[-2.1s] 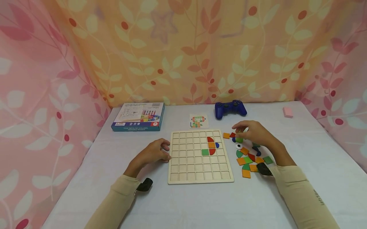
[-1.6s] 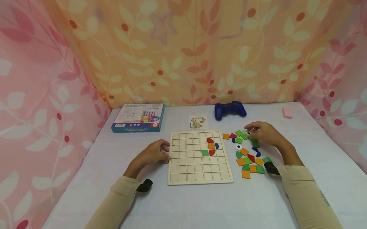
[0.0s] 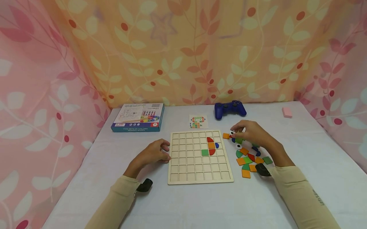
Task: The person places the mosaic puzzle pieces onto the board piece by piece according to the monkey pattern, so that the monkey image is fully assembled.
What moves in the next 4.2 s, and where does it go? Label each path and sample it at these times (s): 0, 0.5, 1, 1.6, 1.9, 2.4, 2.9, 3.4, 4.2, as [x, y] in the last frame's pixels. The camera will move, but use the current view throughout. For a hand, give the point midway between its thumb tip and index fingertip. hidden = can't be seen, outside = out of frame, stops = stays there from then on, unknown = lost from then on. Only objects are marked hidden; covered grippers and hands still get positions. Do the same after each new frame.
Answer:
white eye tile: [232, 133] [221, 138] [213, 142] [204, 145] stops
right hand: [231, 134] [220, 140] [211, 144] [202, 147] [202, 147] [207, 141] [227, 133] [240, 133] [245, 136]

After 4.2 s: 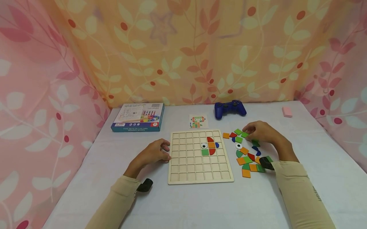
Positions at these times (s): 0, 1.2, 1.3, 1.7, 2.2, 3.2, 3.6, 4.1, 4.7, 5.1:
light green square tile: [244, 135] [218, 135] [215, 136] [206, 137] [203, 138] stops
right hand: [245, 136] [217, 136] [214, 137] [205, 139] [202, 139] [202, 140] [203, 140] [210, 134] [230, 130] [235, 131]

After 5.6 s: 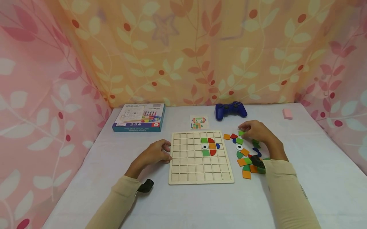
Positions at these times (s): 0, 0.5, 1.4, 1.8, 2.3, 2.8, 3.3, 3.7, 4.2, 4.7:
light green square tile: [241, 133] [240, 132] [216, 134] [208, 135] [200, 139] [197, 140] stops
right hand: [240, 133] [238, 133] [214, 135] [207, 135] [198, 140] [194, 142] [195, 141] [204, 139] [222, 139] [236, 141]

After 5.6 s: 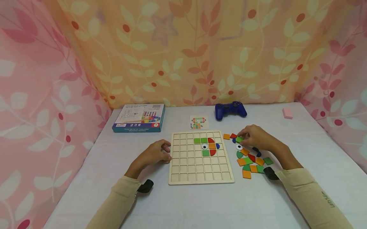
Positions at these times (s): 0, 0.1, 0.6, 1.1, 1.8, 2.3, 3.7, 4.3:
light green square tile: [239, 139] [237, 139] [222, 138] [208, 139] [193, 140] [190, 140] stops
right hand: [238, 141] [236, 140] [220, 139] [206, 140] [191, 141] [188, 141] [211, 137] [232, 134]

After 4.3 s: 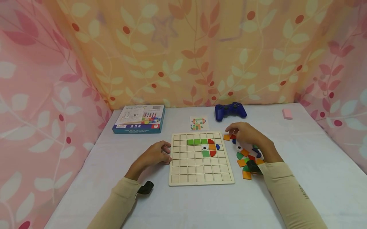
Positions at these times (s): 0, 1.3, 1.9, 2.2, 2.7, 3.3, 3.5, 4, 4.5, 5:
red quarter-circle tile: [233, 137] [235, 136] [234, 135] [227, 134] [216, 134] [199, 139] [194, 140] [186, 142] [183, 142] [183, 143]
right hand: [232, 135] [235, 136] [234, 136] [227, 135] [215, 136] [198, 140] [193, 142] [185, 143] [182, 144] [182, 144]

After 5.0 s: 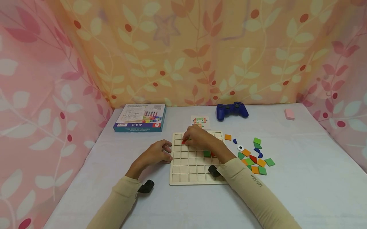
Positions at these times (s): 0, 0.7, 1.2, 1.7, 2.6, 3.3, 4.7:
orange square tile: [228, 137] [228, 137] [228, 137] [228, 137] [229, 135] [215, 136] [184, 147]
right hand: [183, 144] [201, 139] [216, 136] [224, 136] [228, 136] [213, 137] [183, 148]

